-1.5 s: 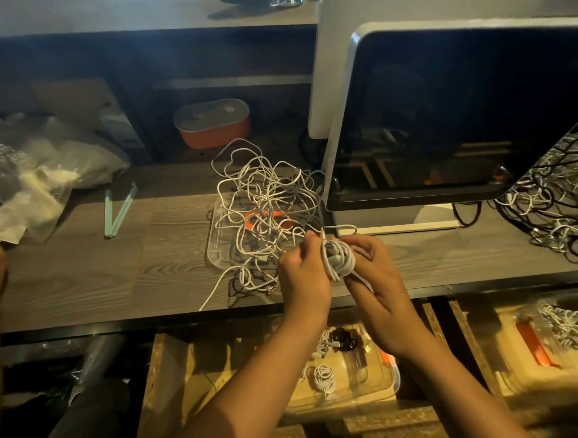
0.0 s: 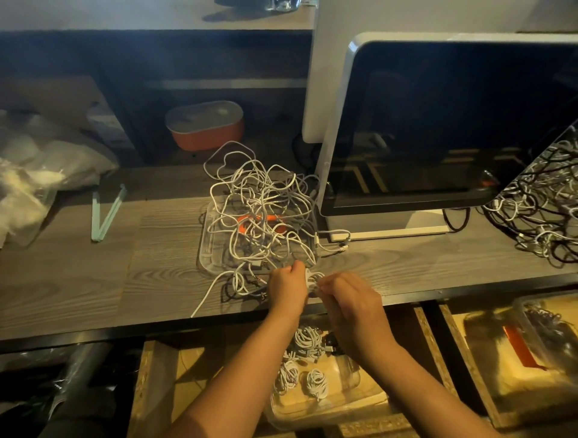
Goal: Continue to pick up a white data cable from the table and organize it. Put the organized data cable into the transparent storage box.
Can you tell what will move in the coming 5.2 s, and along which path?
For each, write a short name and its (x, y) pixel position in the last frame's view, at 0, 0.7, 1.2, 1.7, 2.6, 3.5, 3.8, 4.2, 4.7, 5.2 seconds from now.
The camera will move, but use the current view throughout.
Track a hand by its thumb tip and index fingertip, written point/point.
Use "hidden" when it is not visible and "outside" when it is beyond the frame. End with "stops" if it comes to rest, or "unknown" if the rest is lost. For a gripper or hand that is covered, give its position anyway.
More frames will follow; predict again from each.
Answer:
white data cable: (313, 282) (313, 273) (320, 284) (334, 282) (314, 311) (309, 348) (304, 363) stops
white data cable: hidden hidden hidden hidden hidden hidden (245, 289) (250, 284) (293, 277) (302, 247)
left hand: (295, 259)/(305, 284) (295, 243)/(310, 265) (299, 251)/(308, 291) (315, 262)/(329, 283) (301, 286)/(313, 300) (298, 317)/(307, 315) (253, 286)/(256, 279) (247, 289)/(252, 272) (284, 277)/(293, 250) (294, 244)/(295, 239)
right hand: (321, 286)/(321, 291) (311, 289)/(311, 257) (311, 306)/(306, 281) (333, 301)/(321, 293) (326, 320)/(311, 311) (320, 335)/(313, 325) (286, 295)/(279, 282) (266, 270)/(262, 264) (298, 272)/(295, 277) (317, 242)/(301, 248)

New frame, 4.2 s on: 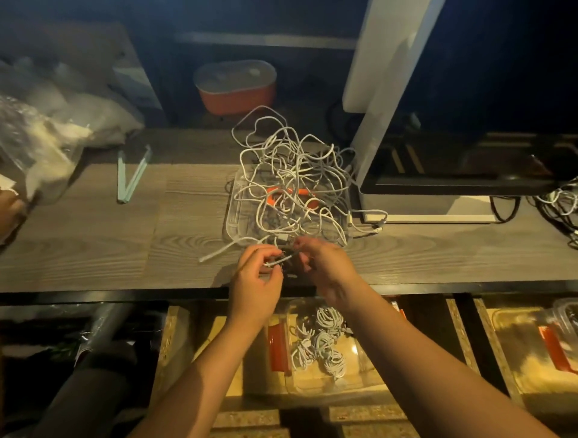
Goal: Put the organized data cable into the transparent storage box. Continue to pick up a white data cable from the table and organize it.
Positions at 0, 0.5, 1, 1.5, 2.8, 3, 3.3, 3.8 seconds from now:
white data cable: (280, 259) (326, 256) (343, 225) (344, 243) (363, 222) (377, 221) (397, 224) (359, 216)
left hand: (277, 264)/(284, 246) (314, 255)/(325, 227) (328, 221)/(329, 216) (332, 237)/(336, 214) (354, 224)/(363, 205) (345, 220)/(354, 216) (351, 202)/(358, 196) (338, 216)/(344, 207)
right hand: (298, 246)/(293, 240) (331, 251)/(328, 256) (360, 221)/(342, 226) (324, 255)/(341, 265) (372, 217)/(359, 220) (406, 209)/(378, 215) (380, 214)/(389, 212) (351, 208)/(346, 214)

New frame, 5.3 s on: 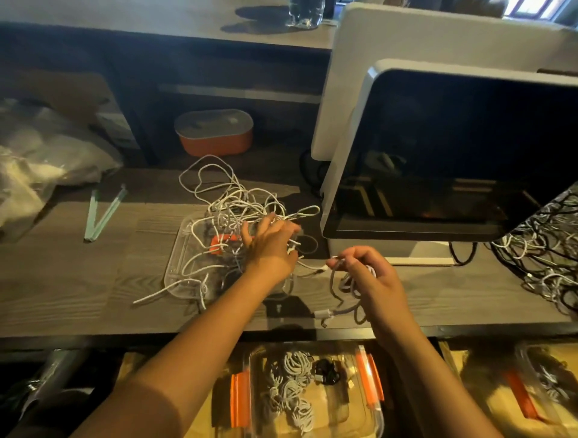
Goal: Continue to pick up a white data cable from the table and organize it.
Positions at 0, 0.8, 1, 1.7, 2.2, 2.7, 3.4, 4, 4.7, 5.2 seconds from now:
white data cable: (348, 284) (329, 275) (323, 278) (312, 277) (315, 280) (329, 275) (317, 304) (301, 265) (314, 285) (318, 271)
left hand: (296, 246)/(301, 230) (285, 265)/(271, 272) (309, 263)/(294, 280) (316, 251)/(342, 243) (313, 252)/(300, 237) (307, 287)/(322, 279) (316, 267)/(309, 267) (302, 242)/(318, 227) (310, 305)/(301, 272) (322, 243)/(343, 236)
right hand: (346, 254)/(336, 257) (365, 281)/(365, 267) (335, 294)/(340, 263) (304, 294)/(296, 297) (322, 285)/(315, 285) (344, 273)/(339, 274) (329, 301)/(329, 303) (298, 298)/(294, 308) (349, 275)/(352, 281) (301, 302)/(300, 318)

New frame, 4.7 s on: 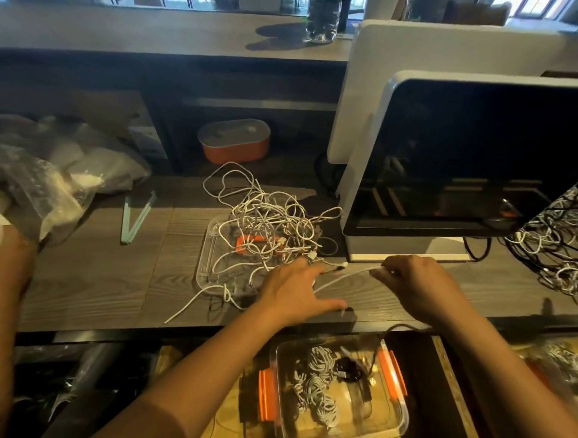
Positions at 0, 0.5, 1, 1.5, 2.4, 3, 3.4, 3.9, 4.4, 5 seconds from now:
white data cable: (339, 278) (344, 263) (347, 279) (343, 287) (338, 250) (335, 294) (340, 281) (354, 287) (361, 260) (368, 268)
left hand: (336, 296)/(325, 267) (349, 237)/(368, 229) (357, 246)/(340, 232) (328, 292)/(348, 283) (355, 236)/(358, 233) (348, 245)/(367, 296) (328, 247)/(337, 281) (336, 237)/(349, 267) (337, 232)/(354, 267) (356, 241)/(365, 276)
right hand: (373, 267)/(375, 274) (328, 293)/(327, 308) (358, 270)/(352, 265) (372, 295)/(374, 296) (316, 293)/(322, 302) (328, 293)/(329, 291) (335, 274)/(330, 287) (353, 267)/(342, 277) (360, 265)/(349, 283) (378, 262)/(375, 286)

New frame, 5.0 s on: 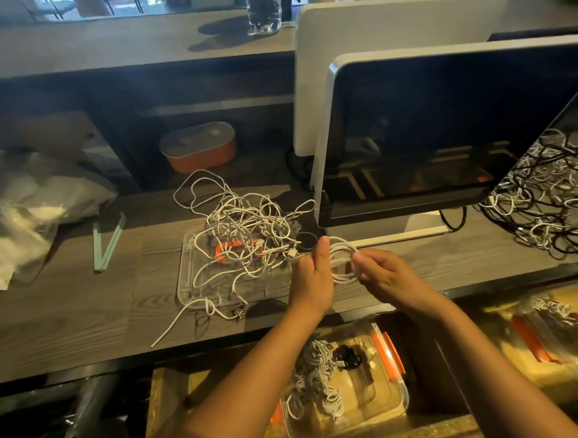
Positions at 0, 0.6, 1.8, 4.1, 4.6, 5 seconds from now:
white data cable: (341, 260) (326, 268) (314, 294) (331, 285) (344, 283) (296, 257)
left hand: (327, 234)/(341, 267) (320, 238)/(314, 268) (299, 260)/(294, 296) unknown
right hand: (349, 252)/(350, 277) (322, 294)/(320, 298) (313, 304)/(317, 310) (318, 256)/(330, 261) (331, 259)/(335, 266) (318, 290)/(310, 280)

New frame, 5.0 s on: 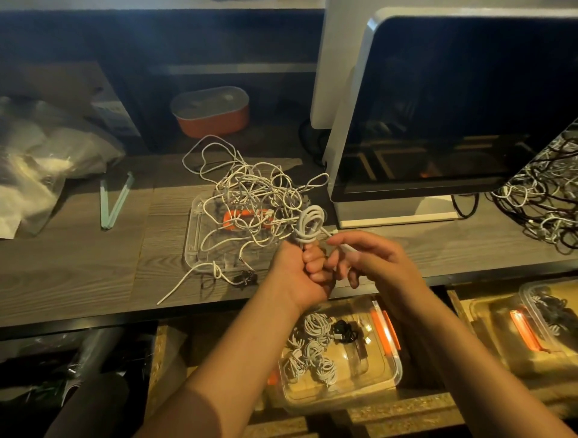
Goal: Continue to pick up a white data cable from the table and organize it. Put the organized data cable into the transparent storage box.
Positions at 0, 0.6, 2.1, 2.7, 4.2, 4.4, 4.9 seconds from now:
white data cable: (311, 226) (322, 243) (315, 277) (323, 328) (315, 325) stops
white data cable: (215, 271) (215, 271) (215, 271) (215, 271) (247, 273) (256, 272) (310, 254)
left hand: (310, 237)/(312, 247) (310, 230)/(328, 249) (291, 248)/(304, 280) (312, 313)/(317, 317) (258, 283)/(257, 260) (265, 278)/(262, 250) (303, 257)/(304, 232)
right hand: (333, 257)/(325, 247) (324, 247)/(322, 262) (317, 285)/(312, 263) (337, 319)/(326, 315) (266, 264)/(262, 273) (276, 251)/(270, 264) (319, 232)/(314, 241)

